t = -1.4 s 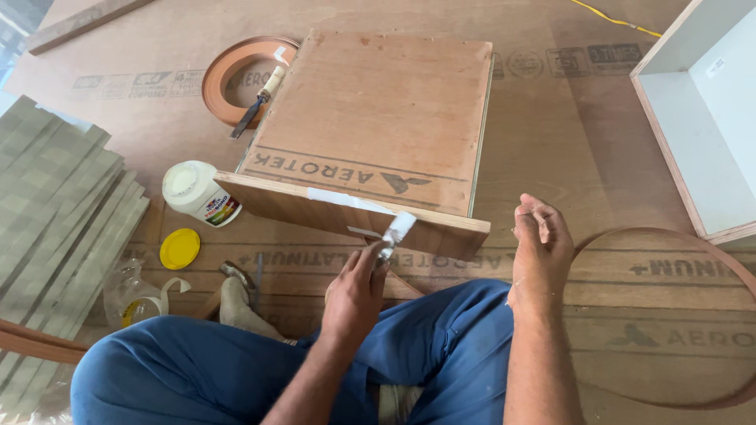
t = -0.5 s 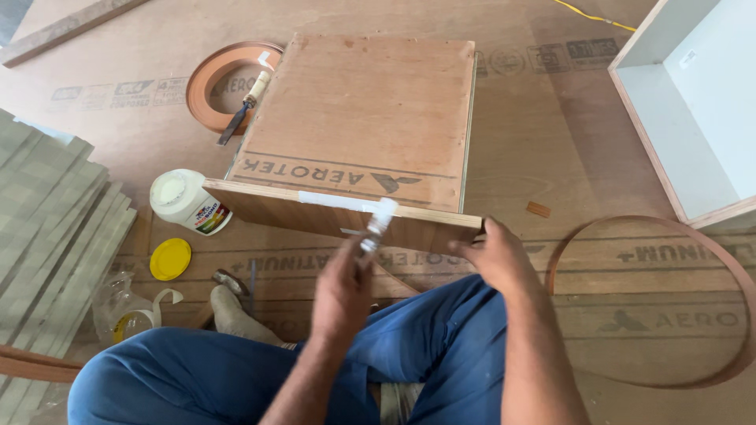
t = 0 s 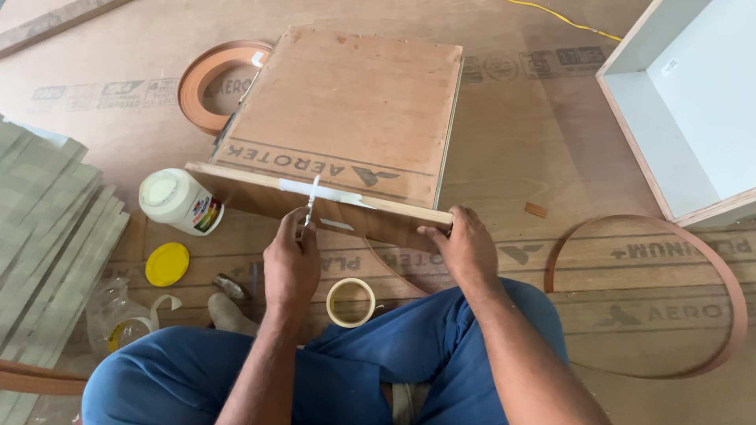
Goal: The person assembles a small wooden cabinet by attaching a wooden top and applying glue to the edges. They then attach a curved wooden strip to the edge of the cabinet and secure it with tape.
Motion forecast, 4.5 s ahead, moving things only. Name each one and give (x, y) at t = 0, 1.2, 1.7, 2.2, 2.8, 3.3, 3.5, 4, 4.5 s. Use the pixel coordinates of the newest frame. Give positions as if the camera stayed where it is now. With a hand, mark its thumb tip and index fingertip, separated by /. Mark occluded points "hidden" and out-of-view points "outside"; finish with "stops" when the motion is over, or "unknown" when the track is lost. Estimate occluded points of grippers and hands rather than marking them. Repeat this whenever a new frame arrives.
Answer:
metal glue spreader: (311, 207) (404, 221) (362, 221) (420, 222) (445, 236) (386, 224) (313, 202) (340, 219) (361, 209)
left hand: (310, 227)/(304, 211) (400, 244)/(395, 227) (372, 252)/(361, 231) (426, 252)/(415, 231) (436, 260)/(434, 239) (375, 242)/(382, 237) (311, 225)/(306, 220) (331, 245)/(323, 231) (360, 232)/(350, 221)
right hand: (419, 229)/(451, 219) (499, 208)/(496, 203) (513, 200)/(508, 197) (529, 197)/(521, 190) (532, 194)/(525, 188) (499, 224)/(492, 225) (477, 253)/(475, 250) (443, 265)/(441, 261) (459, 255)/(455, 258)

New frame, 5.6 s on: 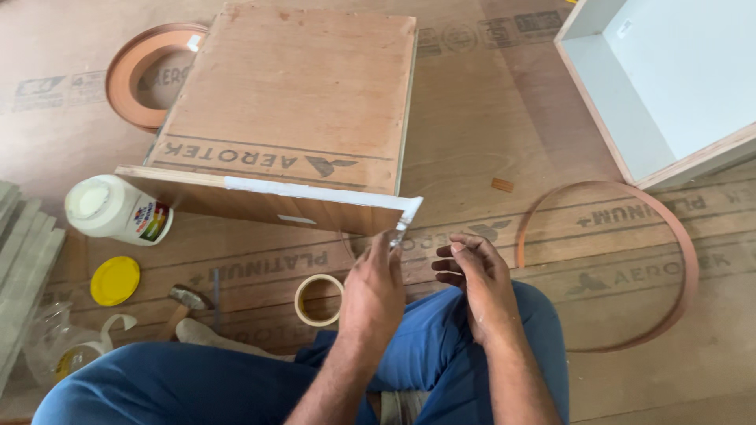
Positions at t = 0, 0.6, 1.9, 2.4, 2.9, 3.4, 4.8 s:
wooden drawer: (287, 123) (291, 129) (289, 95) (271, 81) (223, 72) (207, 59) (196, 47)
metal glue spreader: (402, 224) (297, 230) (61, 63) (80, 36) outside (16, 35) outside
left hand: (393, 253)/(390, 233) (282, 255)/(297, 241) (91, 167)/outside (117, 145)/(61, 66) outside outside outside
right hand: (457, 248)/(451, 240) (390, 233)/(405, 220) (307, 132)/(337, 87) (278, 115)/(306, 86) (222, 118)/(253, 94) (187, 105)/(219, 87) (178, 97)/(208, 74)

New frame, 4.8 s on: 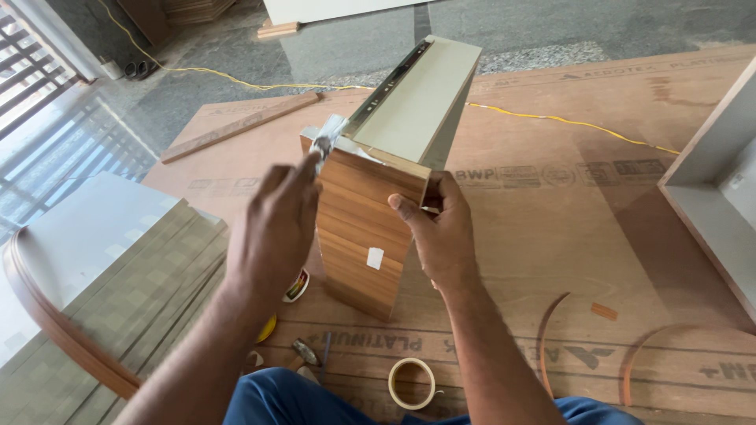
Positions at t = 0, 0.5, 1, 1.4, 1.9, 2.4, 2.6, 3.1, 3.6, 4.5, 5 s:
metal glue spreader: (323, 144) (335, 152) (384, 182) (398, 173) (331, 139) (351, 159) (420, 184) (371, 161) (417, 174) (356, 134) (332, 141)
left hand: (318, 187)/(318, 151) (324, 180)/(329, 161) (365, 226)/(370, 196) (383, 208)/(389, 180) (325, 151)/(331, 139) (337, 186)/(340, 167) (390, 217)/(398, 187) (360, 212)/(362, 182) (402, 199)/(406, 176) (342, 164)/(347, 139) (319, 174)/(328, 155)

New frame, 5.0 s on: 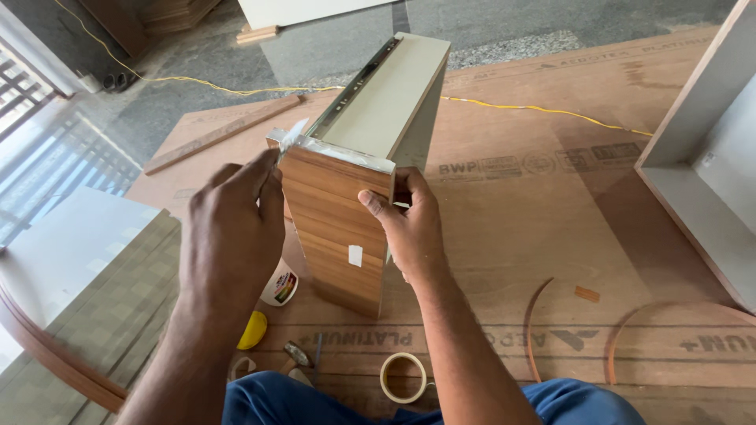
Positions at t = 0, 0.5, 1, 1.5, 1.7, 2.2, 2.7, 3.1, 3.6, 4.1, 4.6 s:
wooden drawer: (357, 163) (359, 161) (354, 163) (355, 163) (355, 163) (355, 155) (355, 157) (357, 159) (354, 162) (386, 180) (390, 186)
metal glue spreader: (285, 142) (323, 154) (319, 162) (262, 133) (301, 156) (373, 170) (326, 158) (320, 136) (301, 155) (296, 136) (326, 143)
left hand: (274, 176)/(283, 156) (303, 173)/(310, 158) (302, 199)/(305, 172) (244, 172)/(249, 143) (292, 186)/(297, 164) (352, 203)/(363, 171) (314, 191)/(314, 172) (311, 178)/(310, 146) (291, 184)/(295, 161) (282, 183)/(285, 152) (306, 172)/(314, 150)
right hand: (360, 192)/(376, 184) (363, 191)/(377, 179) (360, 193)/(374, 179) (362, 191)/(376, 180) (361, 193)/(376, 182) (362, 192)/(375, 175) (361, 192)/(375, 177) (363, 192)/(377, 181) (362, 190)/(378, 180) (423, 207)/(441, 186) (453, 218)/(472, 198)

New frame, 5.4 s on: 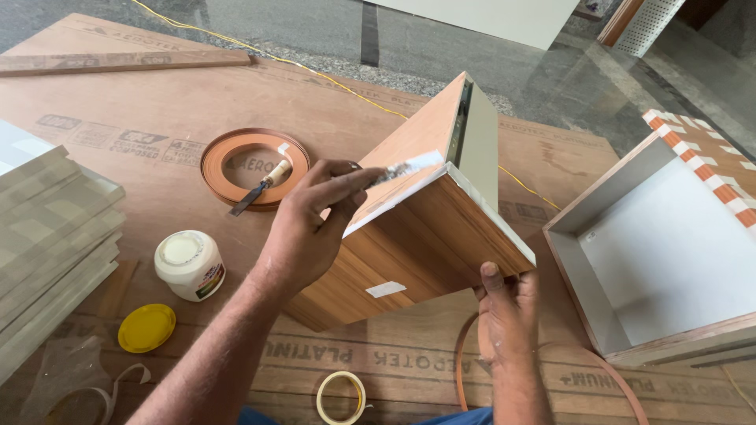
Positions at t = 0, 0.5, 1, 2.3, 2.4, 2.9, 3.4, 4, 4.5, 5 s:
wooden drawer: (419, 215) (413, 216) (414, 219) (442, 259) (445, 261) (448, 262) (450, 248) (414, 231) (418, 230) (423, 236)
metal glue spreader: (399, 170) (396, 175) (405, 170) (144, 274) (146, 277) (127, 281) (197, 267) stops
left hand: (361, 197)/(382, 173) (361, 203)/(381, 178) (364, 187)/(386, 164) (136, 293)/(119, 257) (145, 293)/(126, 259) (146, 296)/(103, 257) (356, 312)/(369, 247) (329, 280)/(332, 232) (328, 275)/(326, 230) (350, 278)/(363, 261)
right hand: (489, 268)/(503, 246) (486, 268)/(499, 245) (480, 268)/(498, 243) (540, 347)/(551, 316) (542, 350)/(553, 314) (546, 348)/(540, 328) (544, 362)/(542, 356) (477, 325)/(471, 322) (469, 365)/(468, 363) (552, 338)/(552, 333)

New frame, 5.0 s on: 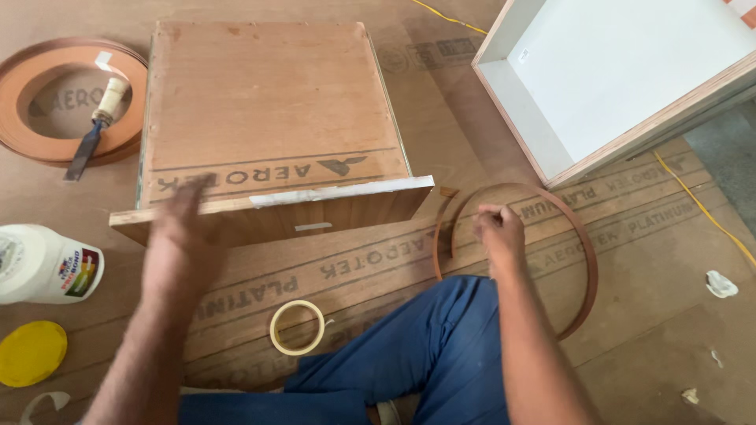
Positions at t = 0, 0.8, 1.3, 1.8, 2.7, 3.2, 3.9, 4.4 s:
curved wood-colored edge strip: (561, 204) (561, 204) (561, 204) (561, 204) (571, 208) (564, 230) (525, 162) (505, 156)
left hand: (227, 221)/(233, 197) (408, 399)/(358, 327) (397, 399)/(361, 336) (409, 369)/(369, 320) (324, 354)/(329, 343) (297, 324)/(300, 302) (263, 203)/(267, 185) (255, 197)/(255, 174)
right hand: (478, 211)/(478, 206) (401, 273)/(361, 261) (387, 280)/(364, 258) (402, 267)/(364, 250) (489, 240)/(484, 239) (494, 285)/(480, 285) (434, 190)/(422, 169) (429, 185)/(416, 163)

